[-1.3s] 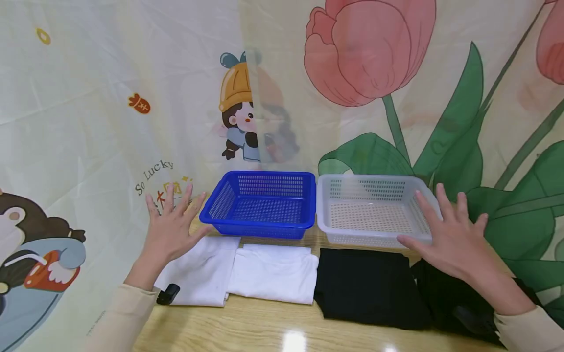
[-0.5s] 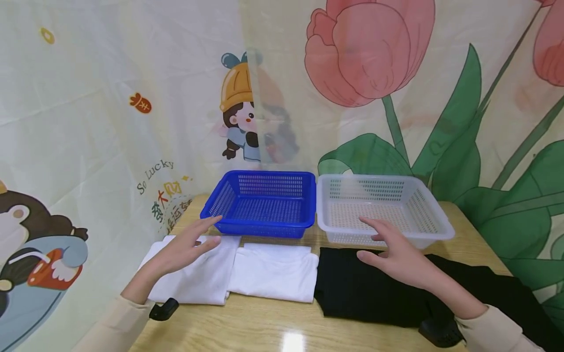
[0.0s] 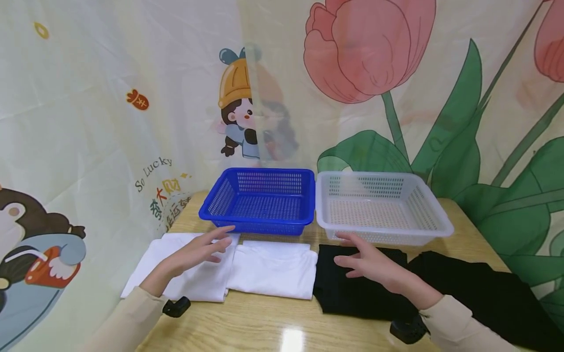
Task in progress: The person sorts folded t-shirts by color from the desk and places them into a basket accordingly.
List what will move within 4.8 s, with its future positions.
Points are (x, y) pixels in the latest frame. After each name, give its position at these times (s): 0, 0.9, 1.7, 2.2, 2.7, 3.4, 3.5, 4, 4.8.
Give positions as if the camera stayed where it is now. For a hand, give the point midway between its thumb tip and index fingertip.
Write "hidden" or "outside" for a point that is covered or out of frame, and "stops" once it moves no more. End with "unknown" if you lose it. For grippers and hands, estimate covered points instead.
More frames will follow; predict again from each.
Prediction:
small folded white t-shirt: (273, 269) (273, 269) (271, 268) (272, 265) (274, 251) (275, 201) (273, 194) (262, 185) (260, 197)
left hand: (228, 235) (238, 245) (249, 255) (251, 258) (248, 241) (246, 190) (244, 184) (236, 177) (238, 190)
right hand: (333, 247) (311, 255) (296, 258) (289, 257) (297, 244) (302, 198) (299, 191) (285, 184) (280, 194)

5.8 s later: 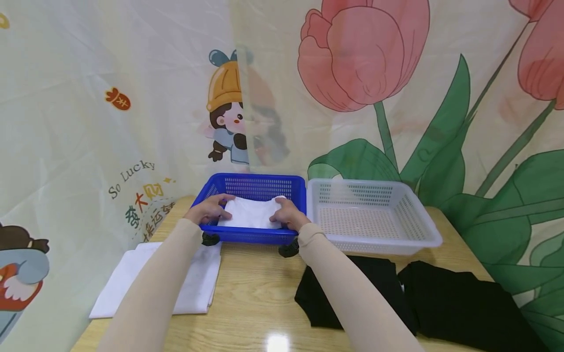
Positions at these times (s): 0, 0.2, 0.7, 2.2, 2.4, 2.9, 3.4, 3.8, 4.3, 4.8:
large folded white t-shirt: (167, 279) (167, 279) (167, 279) (167, 279) (167, 279) (171, 284) (181, 284) (183, 285) (183, 287) (190, 290)
left hand: (229, 207) (227, 209) (220, 195) (130, 257) (128, 260) (136, 265) (146, 268) (151, 268) (153, 267) (162, 271)
right hand: (270, 209) (270, 208) (280, 193) (268, 253) (263, 254) (245, 261) (236, 264) (227, 267) (219, 268) (221, 271)

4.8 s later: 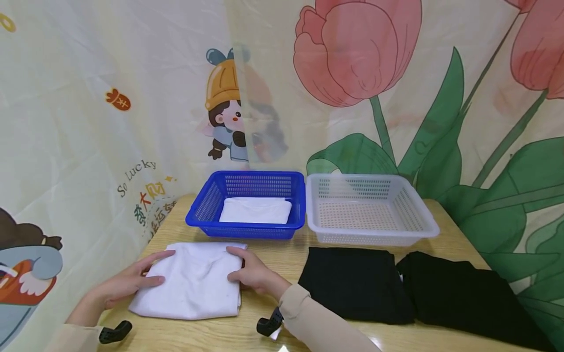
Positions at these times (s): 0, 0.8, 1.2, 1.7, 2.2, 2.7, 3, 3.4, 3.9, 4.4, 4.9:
large folded white t-shirt: (193, 280) (204, 273) (210, 242) (241, 202) (252, 190) (249, 197) (247, 202) (248, 205) stops
left hand: (165, 266) (168, 261) (170, 230) (204, 189) (222, 179) (223, 189) (223, 193) (224, 200) (220, 197) (240, 190) (266, 220)
right hand: (223, 266) (238, 259) (250, 229) (275, 193) (283, 184) (277, 191) (272, 197) (272, 202) (271, 198) (321, 190) (385, 217)

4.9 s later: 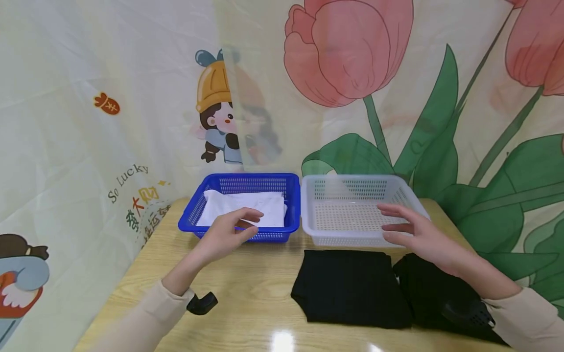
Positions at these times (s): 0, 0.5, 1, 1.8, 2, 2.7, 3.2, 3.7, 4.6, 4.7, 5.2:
neatly folded black t-shirt: (350, 286) (350, 286) (350, 286) (341, 288) (341, 289) (343, 288) (365, 276) (382, 226) (361, 205) (360, 205) (359, 210)
left hand: (258, 224) (285, 252) (296, 261) (305, 270) (306, 274) (314, 275) (327, 260) (342, 213) (333, 197) (332, 199) (334, 204)
right hand: (379, 220) (395, 255) (394, 266) (374, 274) (369, 277) (362, 278) (391, 262) (412, 215) (382, 197) (380, 199) (378, 205)

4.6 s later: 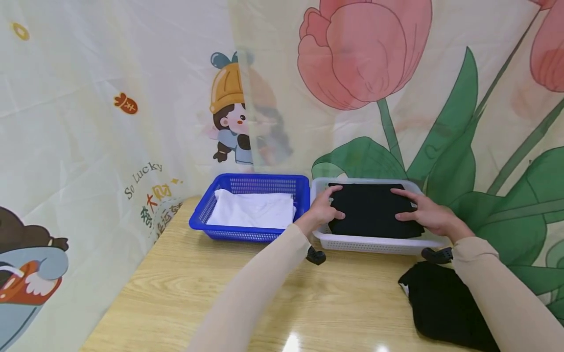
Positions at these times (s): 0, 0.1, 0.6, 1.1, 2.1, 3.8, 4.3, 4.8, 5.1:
neatly folded black t-shirt: (372, 209) (371, 210) (369, 214) (367, 217) (364, 222) stops
loosely folded black t-shirt: (463, 308) (463, 308) (463, 308) (463, 308) (463, 308) (463, 308) (447, 307) (440, 306) (429, 310)
left hand: (343, 201) (342, 202) (344, 207) (342, 209) (343, 200) (387, 281) (388, 280) (399, 285) (397, 290)
right hand: (394, 202) (391, 204) (389, 210) (389, 213) (401, 202) unknown

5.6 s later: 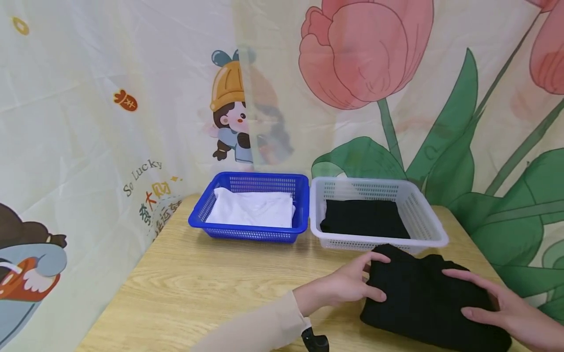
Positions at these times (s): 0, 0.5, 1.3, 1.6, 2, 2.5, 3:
loosely folded black t-shirt: (427, 299) (403, 233) (369, 200) (369, 208) (367, 213) (367, 217) hidden
left hand: (386, 280) (363, 218) (339, 195) (340, 201) (341, 208) (339, 213) unknown
right hand: (450, 286) (429, 223) (386, 193) (383, 201) (382, 209) (382, 213) unknown

